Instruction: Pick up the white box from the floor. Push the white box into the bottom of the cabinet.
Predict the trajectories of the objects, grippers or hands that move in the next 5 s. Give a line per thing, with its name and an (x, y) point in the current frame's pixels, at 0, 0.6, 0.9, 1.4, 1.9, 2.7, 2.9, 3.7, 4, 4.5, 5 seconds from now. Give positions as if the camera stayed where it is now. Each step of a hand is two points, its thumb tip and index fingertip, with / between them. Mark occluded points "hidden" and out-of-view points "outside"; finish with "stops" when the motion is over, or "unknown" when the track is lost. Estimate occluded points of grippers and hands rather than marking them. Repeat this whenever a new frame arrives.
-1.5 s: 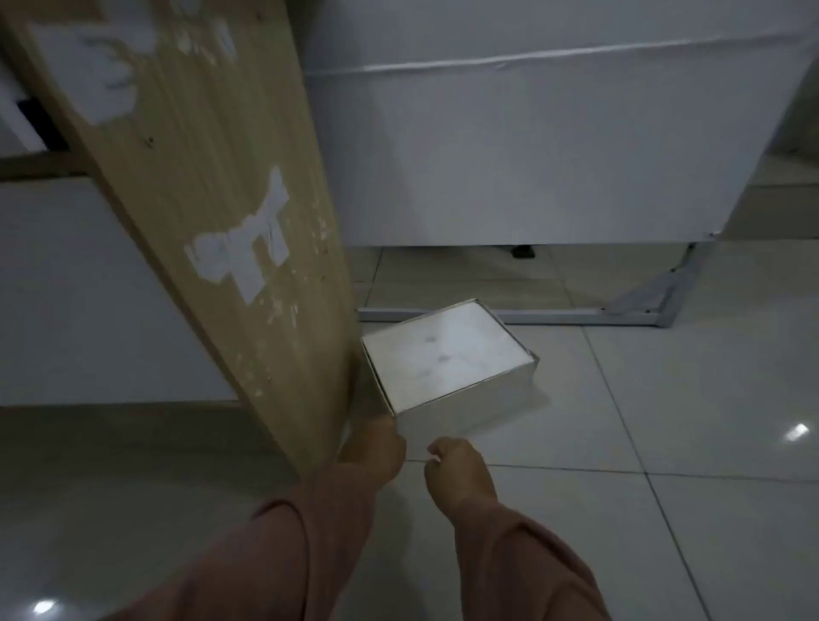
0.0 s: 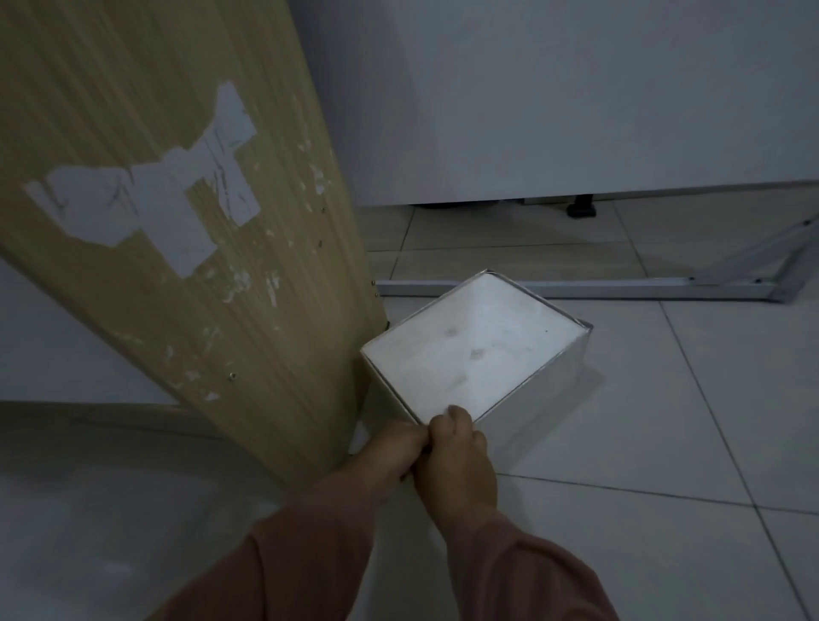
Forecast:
white cardboard box: (476, 360) (469, 369) (468, 386) (469, 387) (491, 387) (416, 466) (404, 502) outside outside outside outside
left hand: (433, 438)/(433, 451) (384, 384)/(383, 377) (372, 407)/(393, 428) (390, 422)/(417, 427) (419, 396)/(443, 419) (319, 497)/(361, 508) (285, 532)/(339, 539) outside outside outside outside
right hand: (426, 449)/(428, 433) (477, 466)/(466, 440) (511, 438)/(548, 420) (550, 431)/(556, 428) (579, 436)/(576, 437) (511, 457)/(538, 465) (495, 487)/(534, 504) outside outside outside outside

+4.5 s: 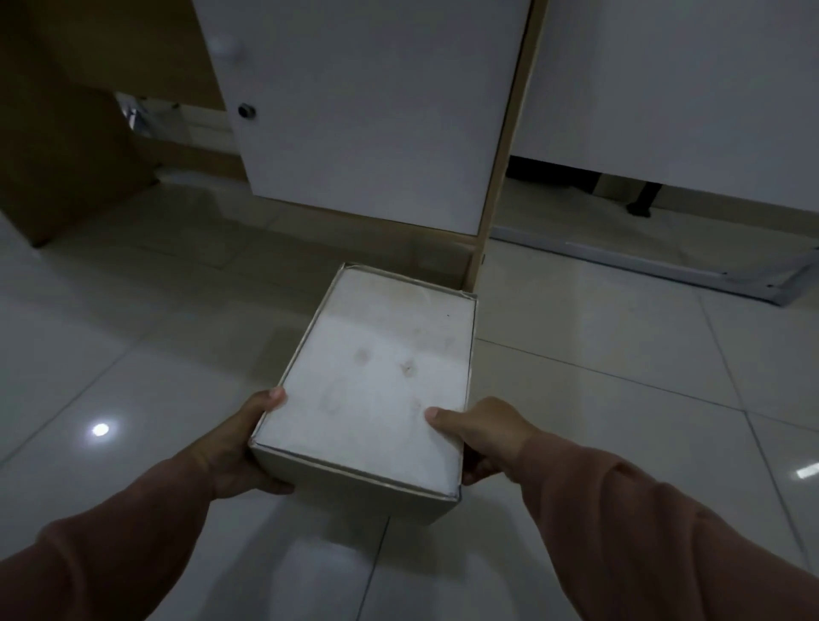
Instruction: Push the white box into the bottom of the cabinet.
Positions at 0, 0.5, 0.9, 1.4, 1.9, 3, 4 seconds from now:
white cardboard box: (375, 384) (354, 393) (351, 388) (345, 388) (354, 367) (387, 312) (404, 288)
left hand: (283, 396)/(310, 416) (281, 396)/(300, 422) (278, 393)/(303, 421) (253, 394)/(291, 407) (305, 422)/(246, 396) (349, 341)/(298, 320) (376, 327)/(325, 308)
right hand: (423, 417)/(446, 443) (398, 440)/(410, 447) (383, 442)/(415, 433) (371, 439)/(398, 431) (365, 466)/(365, 408) (373, 401)/(381, 353) (406, 380)/(412, 335)

